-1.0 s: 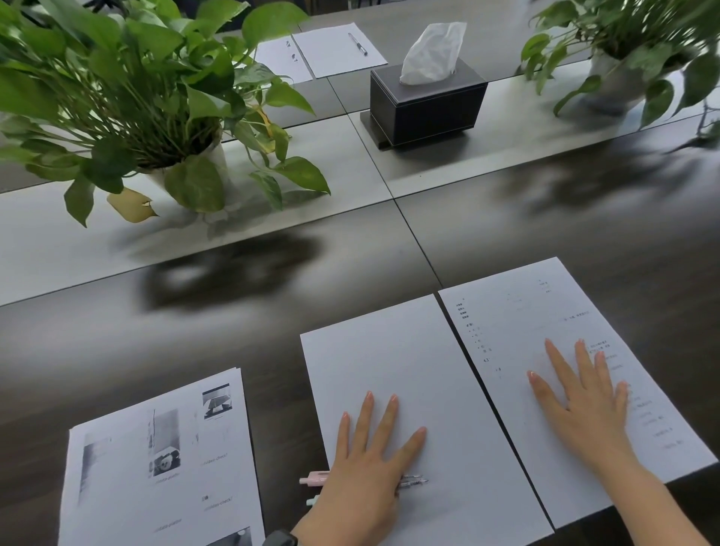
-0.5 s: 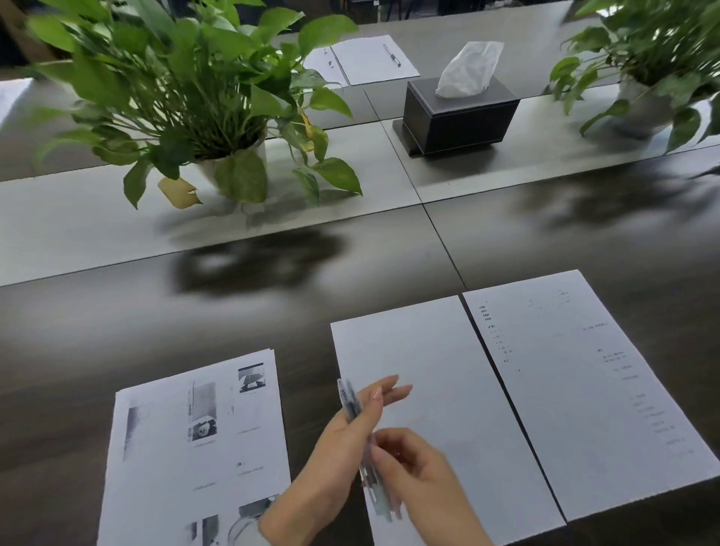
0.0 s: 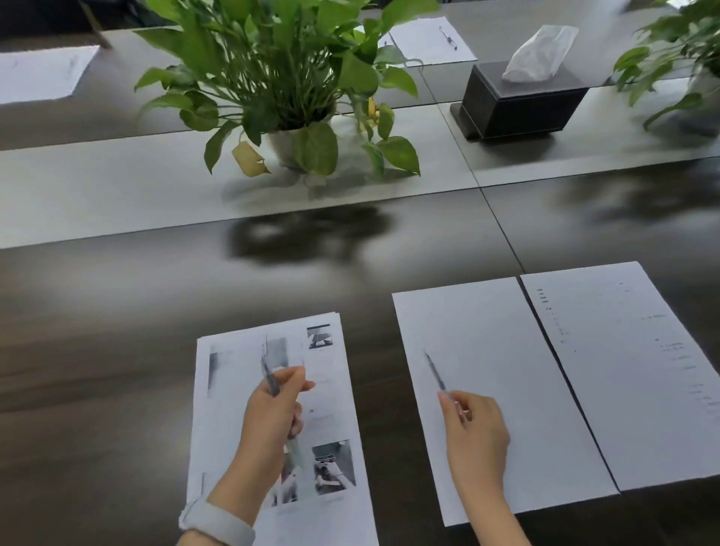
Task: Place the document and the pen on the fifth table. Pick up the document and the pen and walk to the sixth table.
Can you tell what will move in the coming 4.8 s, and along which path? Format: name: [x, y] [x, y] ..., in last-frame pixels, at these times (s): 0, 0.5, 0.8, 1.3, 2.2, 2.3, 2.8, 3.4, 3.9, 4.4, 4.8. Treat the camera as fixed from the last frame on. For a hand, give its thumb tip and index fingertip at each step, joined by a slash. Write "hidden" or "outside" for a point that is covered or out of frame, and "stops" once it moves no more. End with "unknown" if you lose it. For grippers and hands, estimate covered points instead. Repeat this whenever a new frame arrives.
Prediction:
mint green pen: [281, 411] [194, 458] [165, 475] [184, 460] outside outside hidden hidden hidden hidden outside
sheet printed with photos: [279, 433] [279, 433] [271, 446] [272, 456] outside outside hidden hidden hidden hidden outside
left hand: [301, 369]/[307, 369] [213, 420]/[219, 421] [178, 437]/[191, 428] [197, 439]/[196, 439] outside outside unknown
right hand: [445, 391]/[444, 396] [441, 399]/[448, 391] [444, 402]/[458, 390] [328, 446]/[355, 417] outside outside unknown

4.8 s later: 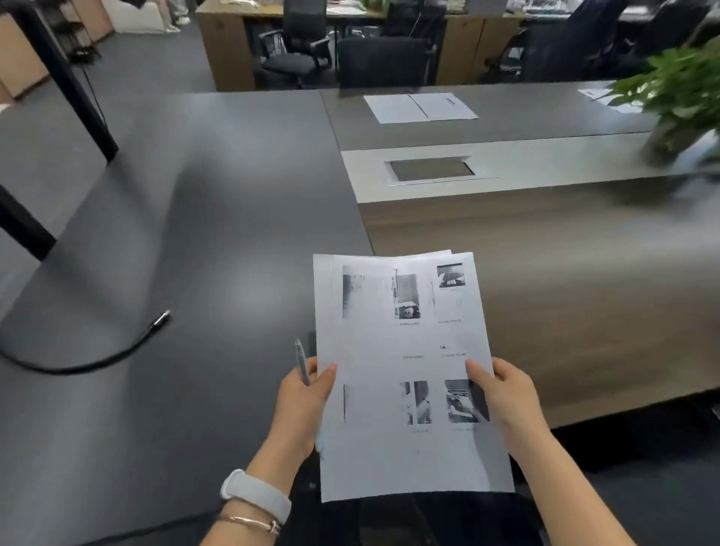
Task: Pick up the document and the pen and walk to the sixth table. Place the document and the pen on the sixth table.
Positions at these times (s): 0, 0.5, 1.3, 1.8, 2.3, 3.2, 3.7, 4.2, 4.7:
mint green pen: [307, 385] [423, 322] [466, 335] [473, 332] [470, 337] [472, 336] [462, 306] [471, 316] [464, 320]
sheet printed with photos: [414, 371] [505, 313] [558, 291] [593, 291] [597, 291] [596, 288] stops
blank white sheet: [324, 326] [434, 299] [476, 316] [504, 314] stops
left hand: [335, 365]/[341, 360] [439, 310]/[440, 311] [467, 338]/[456, 295] [474, 323]/[462, 296] [468, 339]/[463, 298] [471, 339]/[463, 297] [473, 285]/[473, 284] [465, 338]/[446, 310] [459, 353]/[445, 315]
right hand: [470, 362]/[464, 374] [546, 304]/[542, 310] [521, 299]/[528, 290] [558, 302]/[562, 289] [566, 303]/[567, 292] [566, 299]/[572, 287] [470, 305]/[467, 301] [472, 319]/[471, 316] [462, 324]/[466, 321]

